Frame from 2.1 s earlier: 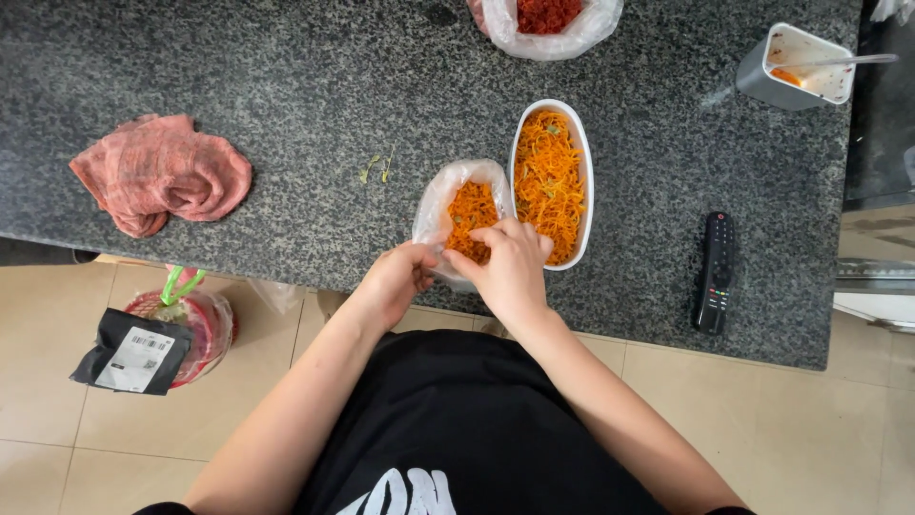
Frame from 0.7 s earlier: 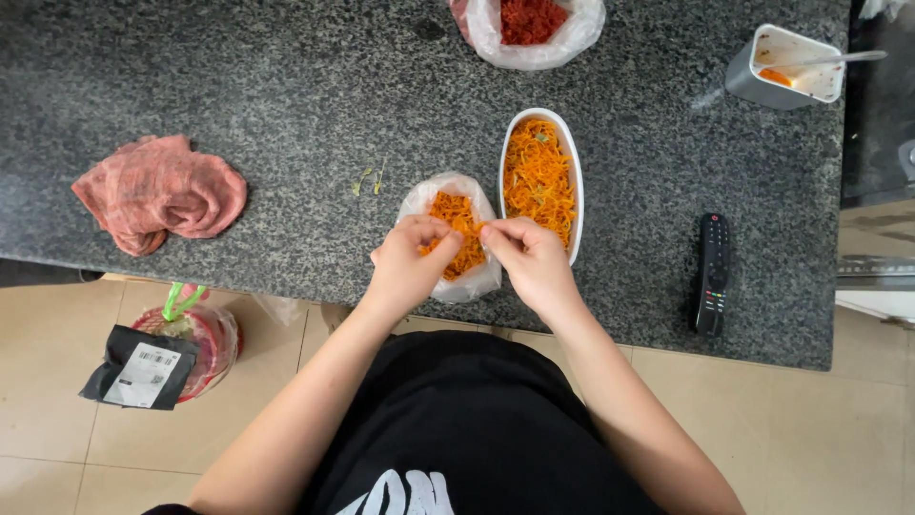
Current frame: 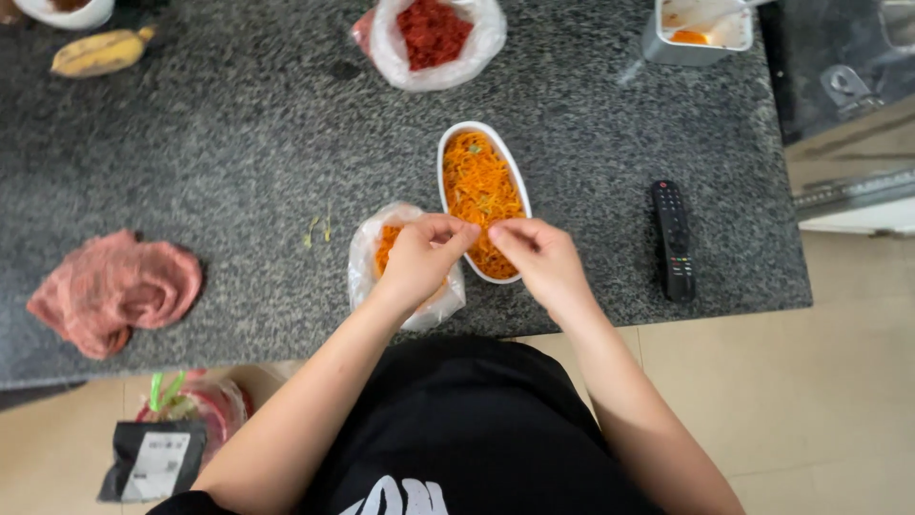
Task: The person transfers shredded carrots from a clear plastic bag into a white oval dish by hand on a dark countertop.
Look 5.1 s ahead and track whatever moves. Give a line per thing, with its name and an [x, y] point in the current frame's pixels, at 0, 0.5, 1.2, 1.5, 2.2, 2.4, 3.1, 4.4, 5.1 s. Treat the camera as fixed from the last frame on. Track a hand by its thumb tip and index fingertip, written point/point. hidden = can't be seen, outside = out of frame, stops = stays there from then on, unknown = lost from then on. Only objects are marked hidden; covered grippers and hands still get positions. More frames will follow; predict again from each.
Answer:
clump of shredded carrot: [485, 230] [512, 221] [501, 225] [503, 220] [504, 228] [500, 226] [497, 225] [496, 232] [509, 217]
left hand: [473, 233]/[468, 237] [489, 219]/[487, 225] [492, 215]/[490, 219] [487, 209]/[487, 214] [490, 229]/[491, 226] [491, 227]/[486, 227] [485, 226]/[483, 225] [483, 232]/[482, 236] [485, 237]/[481, 228]
right hand: [496, 235]/[494, 230] [533, 224]/[531, 222] [511, 235]/[511, 237] [514, 233]/[514, 233] [513, 240]/[510, 233] [507, 242]/[507, 230] [510, 228]/[499, 227] [503, 242]/[512, 233] [527, 222]/[516, 221]

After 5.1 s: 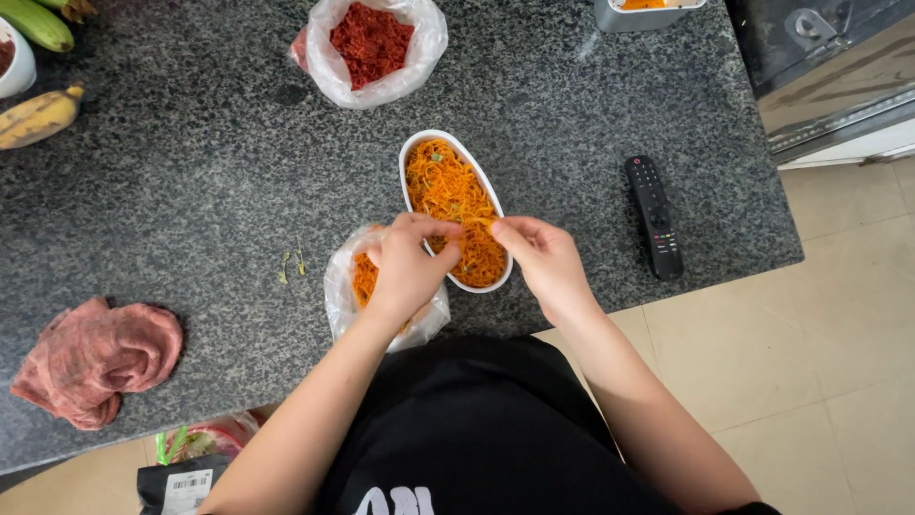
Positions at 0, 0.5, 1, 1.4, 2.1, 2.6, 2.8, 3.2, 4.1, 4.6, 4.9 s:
right hand: [500, 228]/[490, 227] [480, 243]/[474, 242] [486, 242]/[478, 239] [490, 238]/[489, 235] [491, 236]/[481, 239] [488, 241]/[480, 241] [494, 238]/[489, 237] [505, 231]/[498, 230] [484, 245]/[478, 246] [481, 240]/[487, 234] [495, 229]/[490, 230]

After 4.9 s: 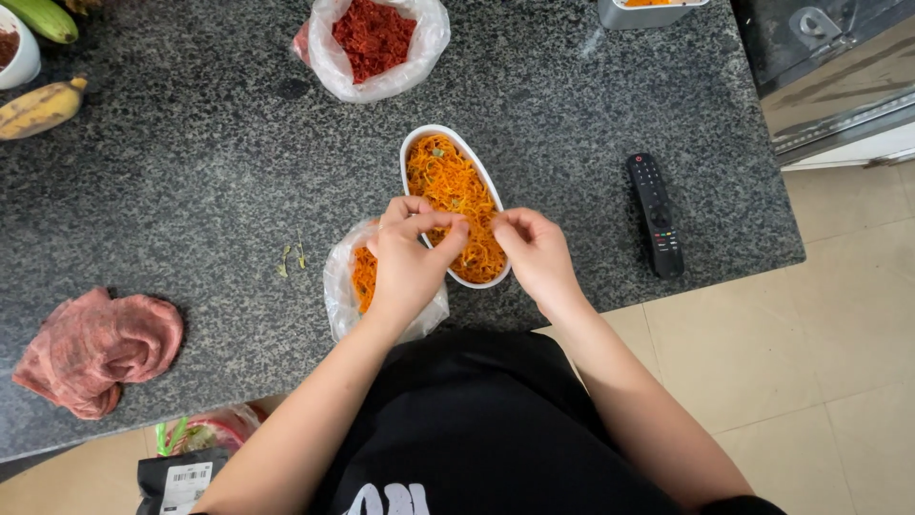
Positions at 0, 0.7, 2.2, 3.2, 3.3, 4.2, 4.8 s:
left hand: [466, 232]/[459, 225] [469, 241]/[460, 229] [386, 261]/[372, 236] [337, 317]/[327, 302] [337, 319]/[326, 303] [349, 319]/[338, 297] [353, 323]/[330, 291]
right hand: [496, 225]/[491, 226] [477, 232]/[484, 225] [499, 246]/[502, 240] [479, 253]/[481, 242] [479, 253]/[488, 243] [382, 281]/[374, 264] [368, 257]/[361, 249]

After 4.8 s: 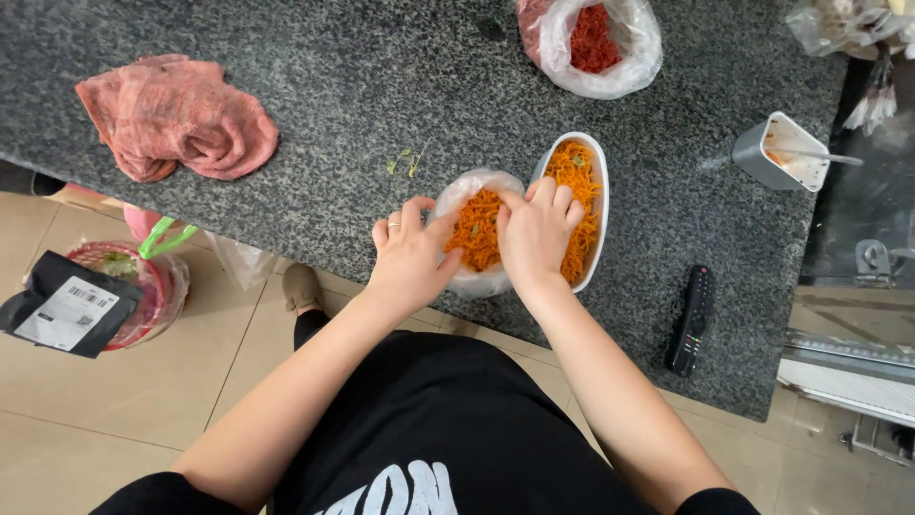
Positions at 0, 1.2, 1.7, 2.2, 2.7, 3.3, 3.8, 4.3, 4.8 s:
small clump of shredded carrot: hidden [502, 211] [560, 243] [609, 268] [632, 271] [634, 257] [626, 263] [629, 258] [623, 253]
left hand: [454, 256]/[454, 216] [455, 252]/[455, 223] [552, 255]/[541, 250] [600, 261]/[588, 262] [617, 267]/[600, 257] [621, 261]/[611, 261] [617, 262]/[601, 255] [625, 261]/[621, 261] [604, 244]/[608, 254]
right hand: [505, 211]/[502, 200] [503, 223]/[513, 216] [569, 251]/[557, 240] [614, 280]/[612, 275] [641, 280]/[631, 272] [640, 270]/[652, 253] [639, 270]/[616, 262] [644, 269]/[628, 265] [639, 265]/[618, 256]

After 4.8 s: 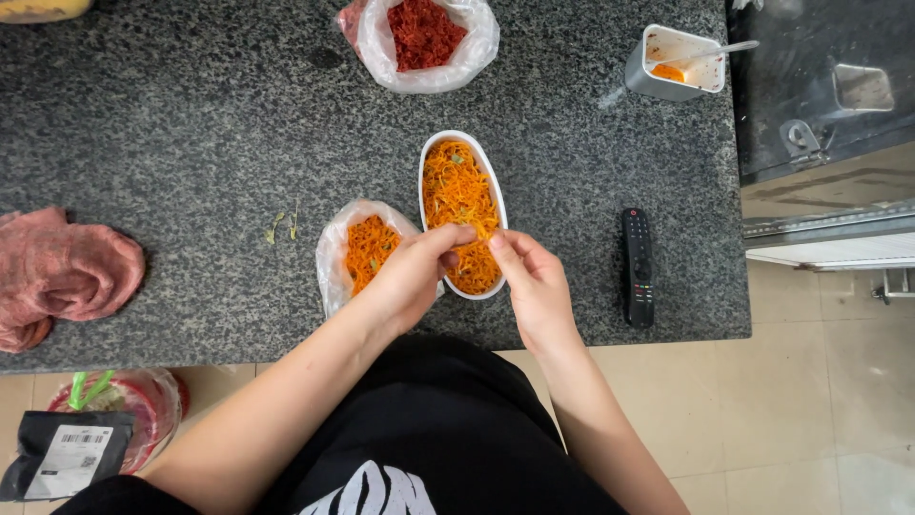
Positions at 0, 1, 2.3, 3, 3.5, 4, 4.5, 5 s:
small clump of shredded carrot: [486, 233] [496, 228] [489, 239] [524, 236] [508, 239] [500, 234] stops
left hand: [462, 232]/[475, 238] [462, 236]/[457, 242] [473, 244]/[483, 248] [483, 251]/[476, 245] [486, 246]/[489, 238] [486, 244]/[482, 239] [480, 242]/[475, 236] [486, 248]/[476, 244]
right hand: [500, 241]/[485, 237] [514, 240]/[511, 237] [497, 251]/[501, 236] [541, 233]/[533, 230] [526, 241]/[518, 236] [502, 255]/[500, 251] [501, 246]/[497, 236] [501, 245]/[498, 241]

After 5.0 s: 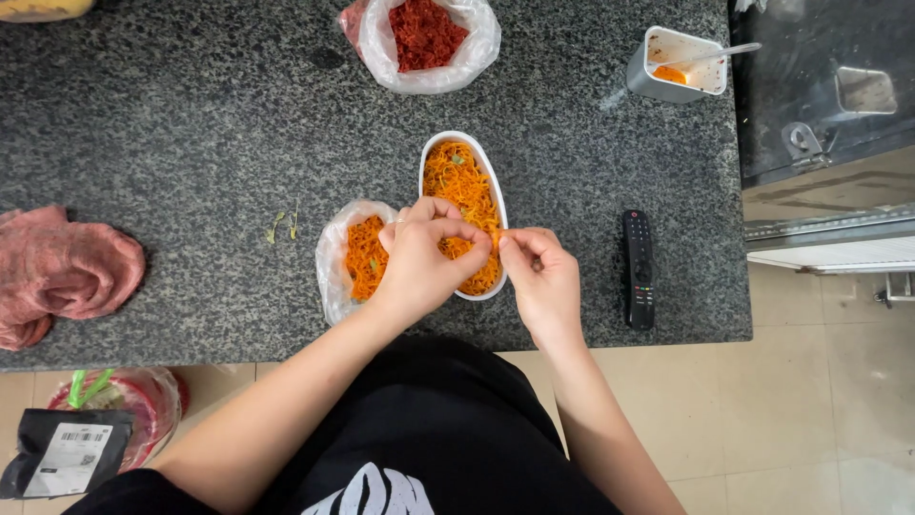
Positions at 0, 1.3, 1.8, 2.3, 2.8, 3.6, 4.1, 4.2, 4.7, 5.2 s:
small clump of shredded carrot: [497, 236] [507, 234] [505, 234] [501, 239] [496, 237] [507, 235] [475, 259] hidden hidden hidden
left hand: [487, 247]/[477, 243] [481, 256]/[473, 248] [495, 244]/[488, 239] [495, 259]/[480, 255] [485, 242]/[477, 240] [479, 227]/[471, 225] [448, 246]/[453, 228] [417, 240]/[420, 218] [307, 277]/[318, 262] [308, 280]/[311, 264]
right hand: [502, 244]/[499, 240] [512, 242]/[509, 236] [515, 242]/[505, 235] [503, 244]/[505, 236] [504, 250]/[503, 242] [515, 242]/[508, 244] [482, 265]/[487, 252] [474, 268]/[481, 254] [404, 264]/[399, 253] [362, 246]/[368, 238]

